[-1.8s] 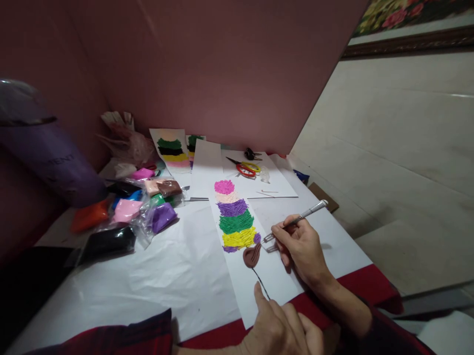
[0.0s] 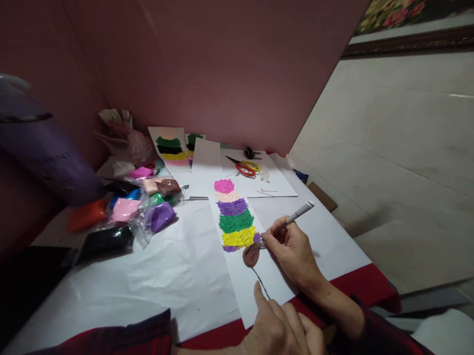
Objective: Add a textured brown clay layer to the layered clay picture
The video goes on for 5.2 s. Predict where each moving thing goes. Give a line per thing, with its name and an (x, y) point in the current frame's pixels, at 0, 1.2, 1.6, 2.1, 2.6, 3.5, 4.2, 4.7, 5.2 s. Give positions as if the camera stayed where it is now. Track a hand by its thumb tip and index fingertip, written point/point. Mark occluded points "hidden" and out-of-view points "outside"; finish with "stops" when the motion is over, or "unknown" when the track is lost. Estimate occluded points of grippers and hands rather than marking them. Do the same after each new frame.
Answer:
metal fork with a striped white handle: (284, 226) (292, 223) (304, 236) (293, 241) (292, 241) (291, 229) (309, 224) (256, 232) (222, 246)
left hand: (287, 311)/(287, 317) (289, 311)/(288, 317) (295, 320)/(297, 309) (299, 323)/(301, 306) (290, 308)/(287, 318) (288, 311)/(292, 316) (294, 314)/(292, 320) (280, 254)/(277, 245) (235, 239)/(229, 253)
right hand: (263, 230)/(272, 231) (272, 225)/(280, 227) (272, 236)/(282, 240) (261, 245)/(272, 250) (264, 247)/(272, 252) (268, 235)/(280, 236) (280, 232)/(281, 236) (265, 256)/(262, 274) (263, 215)/(261, 224)

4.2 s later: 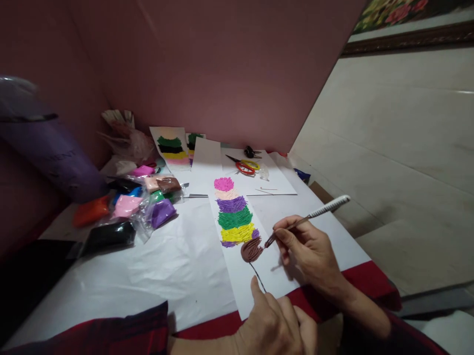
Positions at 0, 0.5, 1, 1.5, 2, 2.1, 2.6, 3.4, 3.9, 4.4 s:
metal fork with a striped white handle: (304, 219) (250, 225) (218, 239) (224, 238) (227, 237) (227, 237) (223, 234) (214, 231) (220, 230) (225, 230)
left hand: (290, 307)/(287, 313) (272, 245)/(270, 237) (231, 232)/(224, 246) (236, 231)/(230, 247) (240, 238)/(236, 243) (240, 238)/(235, 243) (233, 239)/(230, 241) (225, 229)/(219, 230) (235, 228)/(228, 230) (239, 230)/(232, 232)
right hand: (275, 227)/(276, 231) (259, 249)/(256, 266) (259, 211)/(258, 220) (261, 215)/(264, 229) (256, 330)/(283, 310) (254, 328)/(279, 311) (254, 317)/(280, 310) (252, 315)/(279, 309) stops

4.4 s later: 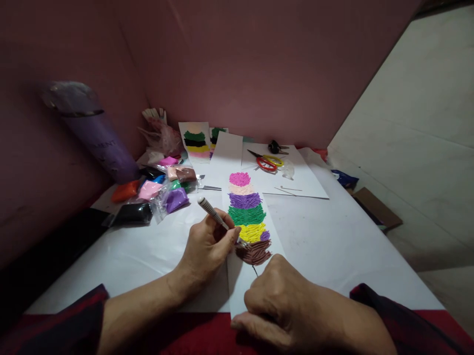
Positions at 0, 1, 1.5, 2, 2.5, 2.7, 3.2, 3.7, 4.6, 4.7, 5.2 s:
metal fork with a striped white handle: (224, 225) (211, 219) (200, 218) (222, 225) (224, 226) (222, 224) (218, 223) (211, 222) (224, 237) (224, 237) (221, 233)
left hand: (240, 227)/(232, 228) (224, 223)/(220, 223) (219, 217)/(212, 218) (241, 228)/(232, 229) (242, 228)/(233, 231) (239, 226)/(230, 230) (231, 225)/(224, 230) (225, 224)/(219, 228) (243, 241)/(236, 244) (243, 241)/(237, 244) (237, 237)/(231, 244)

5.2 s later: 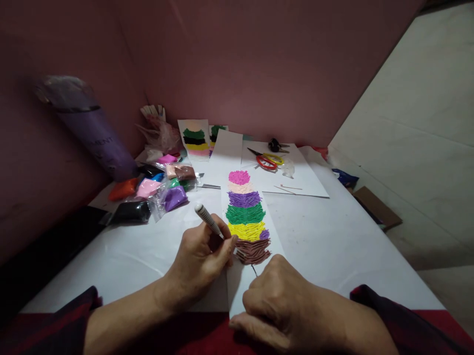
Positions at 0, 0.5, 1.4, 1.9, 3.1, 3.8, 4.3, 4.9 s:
metal fork with a striped white handle: (219, 233) (211, 228) (222, 237) (216, 232) (219, 232) (212, 226) (209, 225) (207, 227)
left hand: (236, 237)/(230, 243) (224, 232)/(219, 237) (239, 241)/(231, 245) (233, 236)/(225, 242) (236, 233)/(229, 238) (226, 228)/(219, 233) (221, 227)/(217, 233) (226, 228)/(220, 233)

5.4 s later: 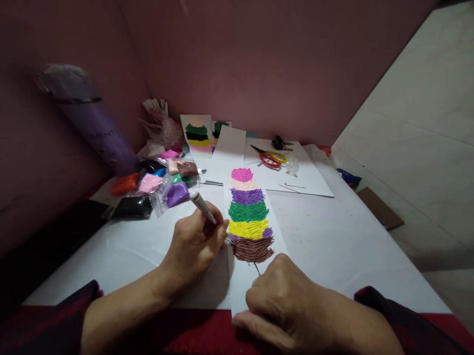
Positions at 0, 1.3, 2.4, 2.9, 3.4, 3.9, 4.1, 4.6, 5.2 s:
metal fork with a striped white handle: (213, 220) (220, 233) (198, 222) (226, 224) (224, 221) (215, 217) (214, 218) (196, 218) (214, 224)
left hand: (226, 222)/(222, 227) (233, 235)/(231, 241) (220, 224)/(215, 227) (241, 226)/(236, 230) (237, 223)/(232, 227) (226, 220)/(224, 226) (225, 220)/(222, 226) (221, 221)/(217, 226) (227, 226)/(224, 234)

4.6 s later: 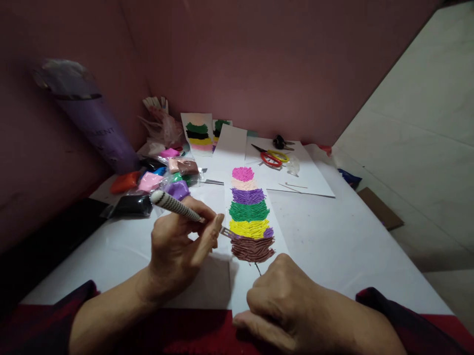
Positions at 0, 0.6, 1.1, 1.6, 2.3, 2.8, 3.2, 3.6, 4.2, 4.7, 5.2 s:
metal fork with a striped white handle: (197, 217) (216, 224) (205, 224) (246, 315) (313, 238) (304, 234) (298, 233) (299, 232) (304, 229) stops
left hand: (223, 221)/(219, 225) (228, 226)/(225, 234) (223, 223)/(220, 230) unknown
right hand: (240, 319)/(274, 326) (240, 319)/(275, 329) (240, 318)/(273, 326) (262, 299)/(247, 271) (273, 231)/(285, 249) (270, 226)/(283, 243) (266, 225)/(278, 241) (268, 224)/(280, 240) (272, 223)/(286, 238) (273, 223)/(287, 241) (271, 224)/(283, 241)

